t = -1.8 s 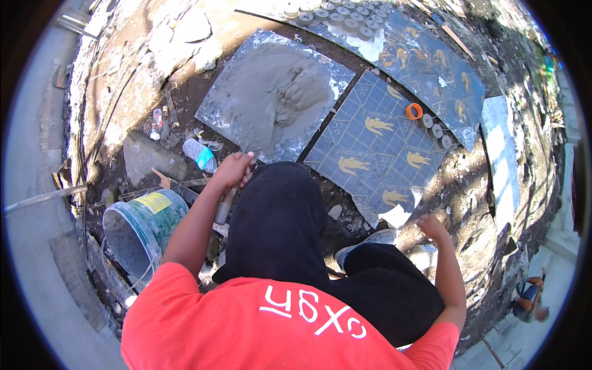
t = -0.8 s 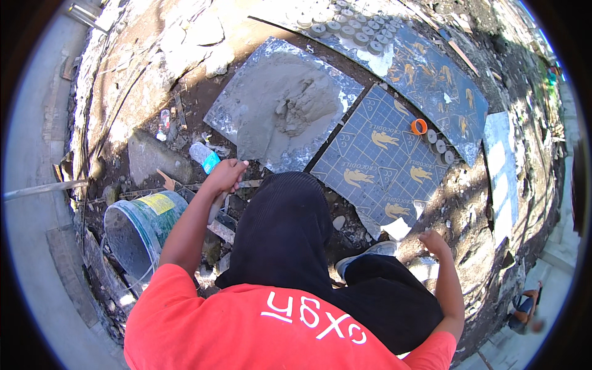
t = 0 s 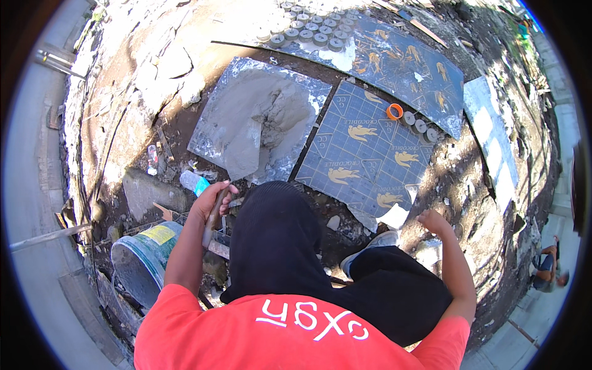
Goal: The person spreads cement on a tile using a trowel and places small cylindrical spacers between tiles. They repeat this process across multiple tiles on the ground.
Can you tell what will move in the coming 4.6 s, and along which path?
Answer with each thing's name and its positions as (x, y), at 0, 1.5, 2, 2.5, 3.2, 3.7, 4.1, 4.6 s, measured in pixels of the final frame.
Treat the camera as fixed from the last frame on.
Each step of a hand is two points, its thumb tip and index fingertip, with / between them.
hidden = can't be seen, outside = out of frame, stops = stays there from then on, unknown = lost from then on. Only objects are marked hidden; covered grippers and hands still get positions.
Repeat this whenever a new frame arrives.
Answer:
pointed steel trowel with wooden handle: (240, 165) (362, 99) (370, 91) (378, 85) (225, 173) (233, 184) (233, 189) (243, 177)
left hand: (227, 181)/(235, 192) (349, 89)/(334, 94) (359, 79)/(343, 78) (366, 75)/(350, 71) (227, 197)/(218, 202) (230, 211)/(225, 215) (226, 217)/(224, 224) (227, 203)/(220, 210)
right hand: (418, 218)/(420, 221) (410, 212)/(409, 215) (408, 206)/(409, 210) (408, 207)/(409, 212) (422, 214)/(423, 216) (416, 206)/(418, 211) (417, 210)/(419, 214) (417, 212)/(419, 216)

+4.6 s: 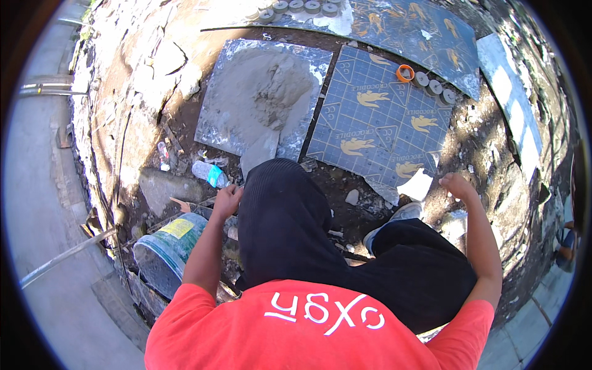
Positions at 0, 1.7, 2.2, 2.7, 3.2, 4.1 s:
pointed steel trowel with wooden handle: (254, 159) (374, 51) (363, 92) (376, 93) (370, 91) (349, 78)
left hand: (242, 188)/(236, 195) (350, 55)/(339, 48) (354, 92)/(351, 111) (364, 101)/(350, 112) (356, 103)/(339, 104) (327, 89)/(308, 89)
right hand: (440, 181)/(443, 186) (431, 176)/(434, 178) (425, 155)/(428, 159) (428, 161)/(429, 162) stops

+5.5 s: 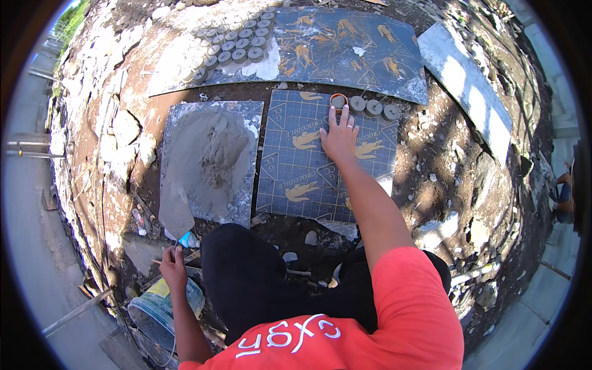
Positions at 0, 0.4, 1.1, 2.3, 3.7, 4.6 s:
pointed steel trowel with wooden handle: (176, 219) (178, 219) (184, 211) (202, 217) (295, 116) (284, 120)
left hand: (177, 248)/(175, 251) (187, 245)/(182, 250) (184, 236)/(179, 234) (198, 244)/(198, 250) (271, 132)/(260, 132) (263, 131)/(253, 134)

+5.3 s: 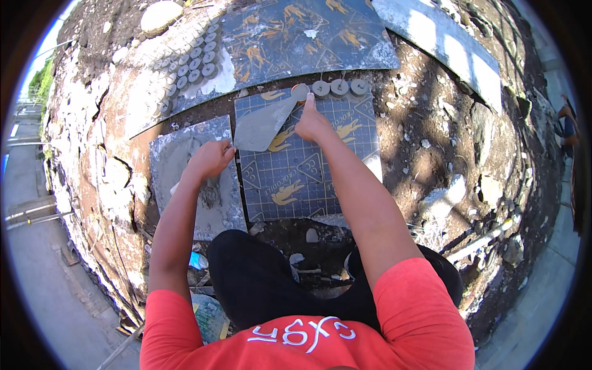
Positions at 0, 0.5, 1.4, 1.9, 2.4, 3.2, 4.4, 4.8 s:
pointed steel trowel with wooden handle: (255, 132) (255, 121) (258, 103) (261, 124) (257, 124) (268, 125) (260, 130) (248, 126)
left hand: (234, 148)/(227, 151) (237, 139)/(228, 142) (237, 114)/(225, 116) (242, 142)/(234, 146) (237, 140)/(229, 144) (249, 142)/(241, 146) (240, 149)/(234, 153) (233, 146)/(227, 149)

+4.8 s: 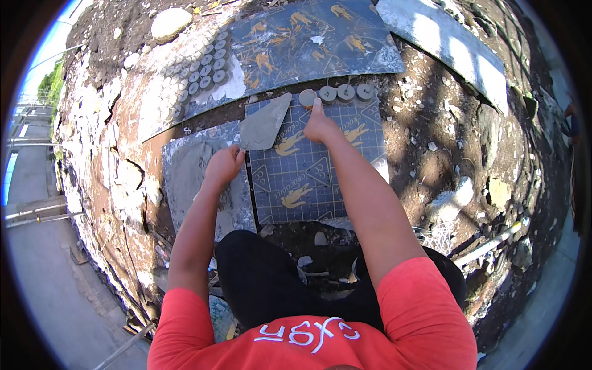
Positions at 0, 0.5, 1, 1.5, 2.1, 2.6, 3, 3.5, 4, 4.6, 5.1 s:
pointed steel trowel with wooden handle: (258, 131) (183, 222) (203, 236) (205, 234) (256, 134) (265, 125) (276, 137) (268, 144) (277, 127) (282, 133) (278, 142)
left hand: (243, 151)/(237, 153) (199, 246)/(195, 254) (212, 253)/(214, 262) (207, 256)/(210, 263) (247, 162)/(236, 169) (258, 151)/(246, 157) (263, 156)/(261, 168) (254, 162)/(252, 173) (261, 145)/(258, 155) (267, 150)/(265, 161) (260, 159)/(258, 171)
right hand: (314, 127)/(323, 98) (320, 124)/(327, 94) (319, 122)/(328, 91) (317, 123)/(328, 91) (317, 126)/(326, 98) (313, 127)/(323, 98) (314, 129)/(323, 99) (315, 130)/(323, 100) (315, 130)/(323, 100) (309, 122)/(320, 100) (321, 116)/(330, 100)

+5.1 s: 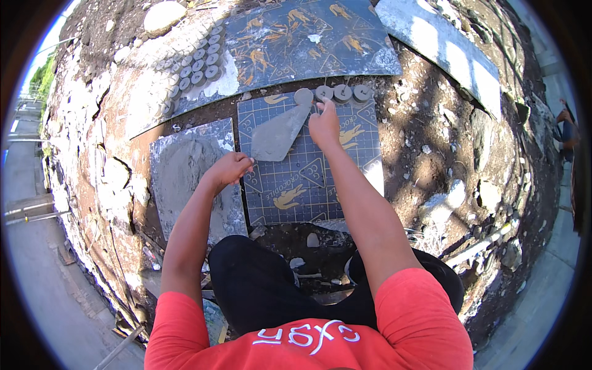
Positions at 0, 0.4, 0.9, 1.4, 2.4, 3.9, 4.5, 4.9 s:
pointed steel trowel with wooden handle: (271, 142) (273, 124) (275, 130) (278, 141) (283, 134) (282, 142) (271, 117) (243, 120)
left hand: (253, 159)/(249, 171) (256, 143)/(253, 155) (261, 150)/(260, 162) (263, 159)/(261, 170) (270, 151)/(267, 162) (267, 158)/(263, 167) (259, 130)/(255, 142) (236, 137)/(237, 149)
right hand: (316, 115)/(326, 100) (317, 120)/(325, 104) (352, 109)/(357, 91) (473, 154)/(477, 133) (448, 248)/(458, 235) (445, 250)/(455, 237) (440, 249)/(451, 237) (435, 248)/(445, 236)

